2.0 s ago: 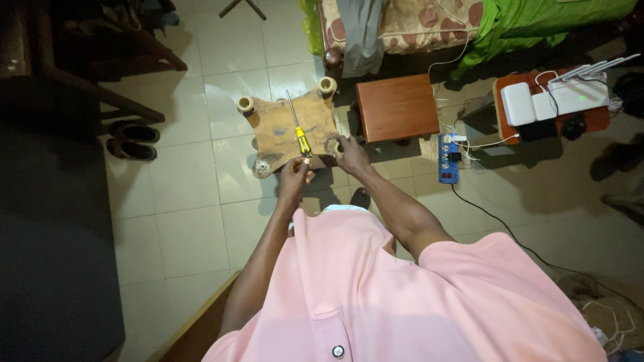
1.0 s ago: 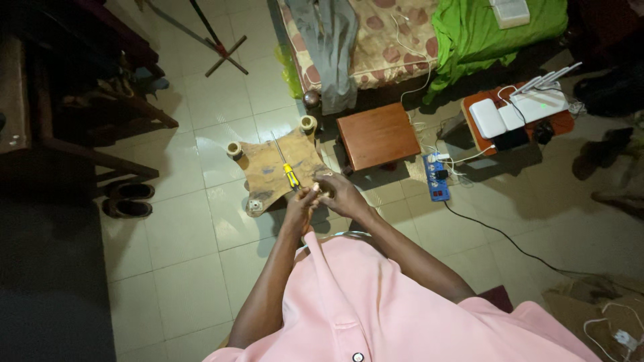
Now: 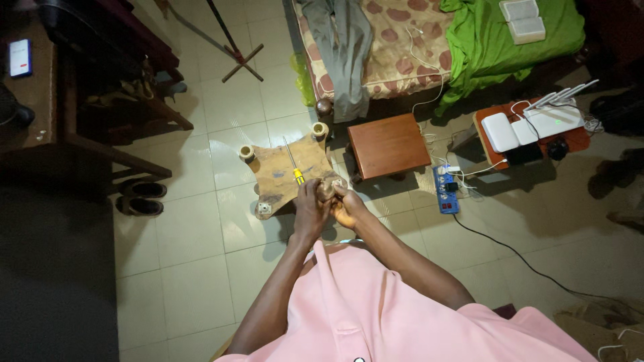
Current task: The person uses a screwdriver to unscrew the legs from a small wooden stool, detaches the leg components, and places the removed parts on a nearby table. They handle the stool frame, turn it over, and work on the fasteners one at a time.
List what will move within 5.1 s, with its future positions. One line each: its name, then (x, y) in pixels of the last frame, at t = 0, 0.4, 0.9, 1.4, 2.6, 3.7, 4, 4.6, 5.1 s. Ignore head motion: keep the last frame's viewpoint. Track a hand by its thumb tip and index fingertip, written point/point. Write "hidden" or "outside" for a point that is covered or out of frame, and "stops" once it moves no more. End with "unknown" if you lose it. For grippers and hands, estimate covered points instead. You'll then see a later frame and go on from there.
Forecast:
round metallic stool foot: (324, 190) (320, 186) (323, 196) hidden hidden outside outside outside outside
translucent amber foot cup: (337, 185) (331, 183) (335, 188) (334, 193) hidden outside outside outside outside
left hand: (329, 202)/(318, 180) (326, 193)/(314, 175) (332, 206)/(323, 185) (316, 199)/(316, 201) (135, 292)/(147, 285) outside outside outside outside
right hand: (337, 183)/(325, 184) (338, 179)/(327, 177) (333, 182)/(321, 182) (333, 195)/(330, 201) (148, 303)/(156, 299) (5, 264)/(9, 271) outside outside outside

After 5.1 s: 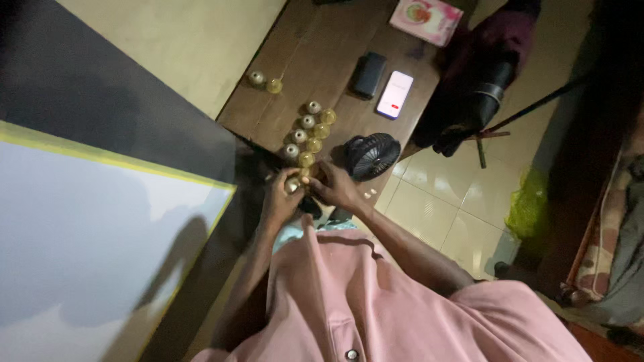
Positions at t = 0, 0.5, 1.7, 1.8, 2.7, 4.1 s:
round metallic stool foot: (292, 185) (262, 117) (268, 86) (268, 86) (271, 92) (271, 92)
translucent amber foot cup: (308, 174) (310, 133) (298, 139) (299, 138) (280, 99) (286, 101)
left hand: (304, 188)/(297, 172) (274, 115)/(255, 105) (271, 88)/(259, 76) (270, 88)/(256, 74) (272, 100)/(255, 88) (286, 118)/(288, 119)
right hand: (307, 181)/(316, 168) (307, 129)/(314, 119) (295, 131)/(305, 125) (296, 130)/(304, 121) (275, 102)/(287, 93) (295, 120)/(295, 111)

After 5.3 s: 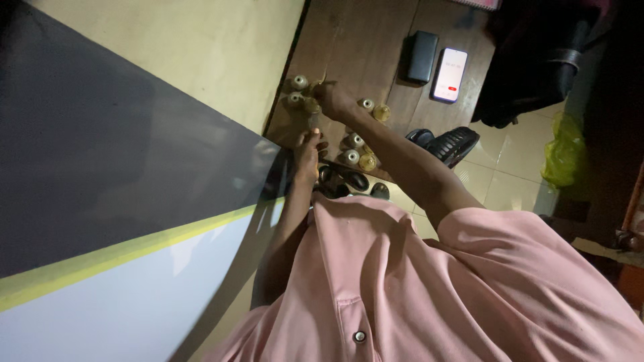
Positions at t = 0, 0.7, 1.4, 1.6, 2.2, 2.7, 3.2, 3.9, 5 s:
left hand: (315, 130)/(316, 130) (316, 131)/(319, 134) (317, 132)/(318, 135) (319, 132)/(319, 134) (342, 135)/(344, 131) (420, 189)/(415, 193) (502, 287)/(494, 284) (533, 330)/(523, 324) (594, 315)/(583, 311)
right hand: (317, 98)/(314, 95) (320, 100)/(314, 98) (319, 105)/(310, 95) (319, 105)/(315, 98) (355, 133)/(358, 123) (433, 208)/(433, 209) (506, 303)/(505, 310) (526, 340)/(522, 337) (625, 328)/(636, 328)

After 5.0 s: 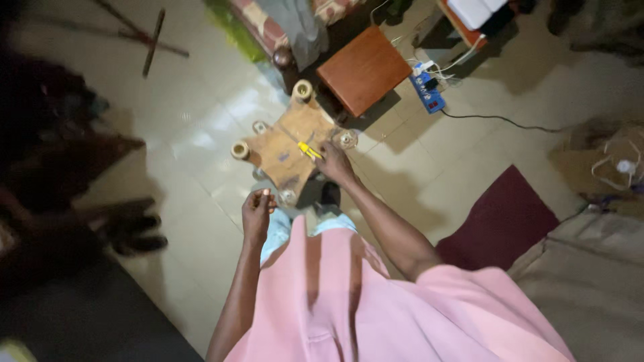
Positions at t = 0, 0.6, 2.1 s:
yellow-handled screwdriver: (303, 147) (316, 126) (231, 180)
left hand: (267, 191)/(270, 192) (289, 195)/(291, 195) (275, 162)/(275, 157)
right hand: (316, 157)/(323, 148) (319, 140)/(327, 128) (254, 161)/(251, 145)

